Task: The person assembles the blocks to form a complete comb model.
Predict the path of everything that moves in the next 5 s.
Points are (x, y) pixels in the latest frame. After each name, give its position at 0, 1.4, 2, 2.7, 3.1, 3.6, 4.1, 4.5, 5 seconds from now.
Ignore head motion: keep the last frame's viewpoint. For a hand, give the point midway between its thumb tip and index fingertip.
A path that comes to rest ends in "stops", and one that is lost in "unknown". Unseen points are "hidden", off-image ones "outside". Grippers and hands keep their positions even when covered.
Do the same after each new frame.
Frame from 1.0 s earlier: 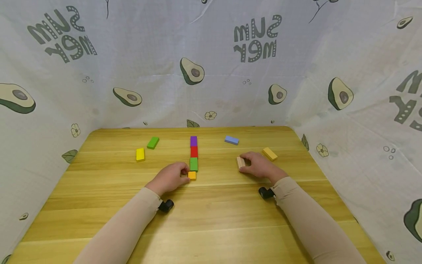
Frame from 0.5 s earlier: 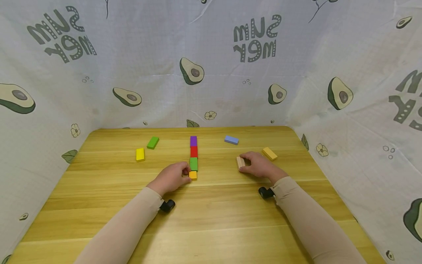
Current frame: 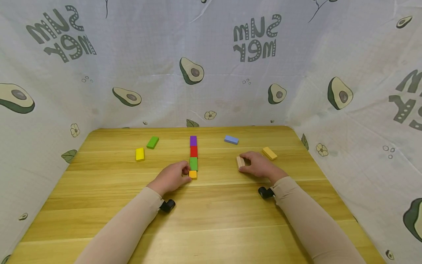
bright yellow block: (140, 154) (140, 154) (140, 154) (140, 154) (140, 154) (141, 154) (140, 156) (159, 169) (180, 186)
left hand: (198, 177) (198, 176) (192, 170) (160, 157) (148, 157) (148, 157) (147, 159) (166, 173) (186, 190)

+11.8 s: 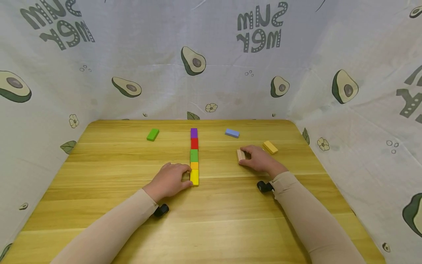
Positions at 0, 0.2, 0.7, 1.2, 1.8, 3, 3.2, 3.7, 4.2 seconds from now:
green block: (153, 134) (153, 134) (153, 134) (153, 134) (155, 135) (155, 139) (154, 139) (153, 139) (156, 144)
left hand: (199, 179) (198, 178) (192, 169) (168, 141) (161, 139) (162, 140) (161, 140) (159, 140) (165, 145)

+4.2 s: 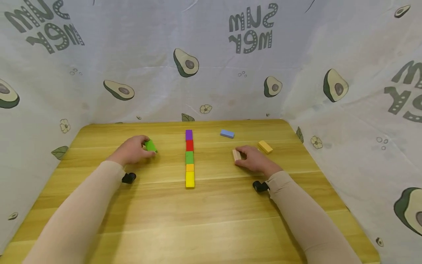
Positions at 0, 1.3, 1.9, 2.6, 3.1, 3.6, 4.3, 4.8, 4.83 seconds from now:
green block: (150, 147) (181, 199) (186, 201) (189, 195) stops
left hand: (159, 147) (190, 202) (195, 204) (196, 200) (197, 198) (197, 186) (197, 171) stops

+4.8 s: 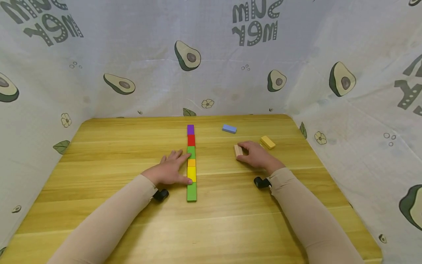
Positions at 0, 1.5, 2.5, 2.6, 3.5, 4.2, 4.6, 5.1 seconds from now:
natural wood block: hidden (233, 142) (204, 130) (204, 129) (200, 127) stops

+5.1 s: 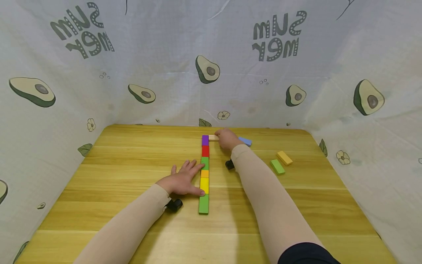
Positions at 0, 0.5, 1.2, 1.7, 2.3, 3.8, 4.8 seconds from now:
right hand: (226, 137) (227, 136) (226, 137) (233, 134) (252, 141) stops

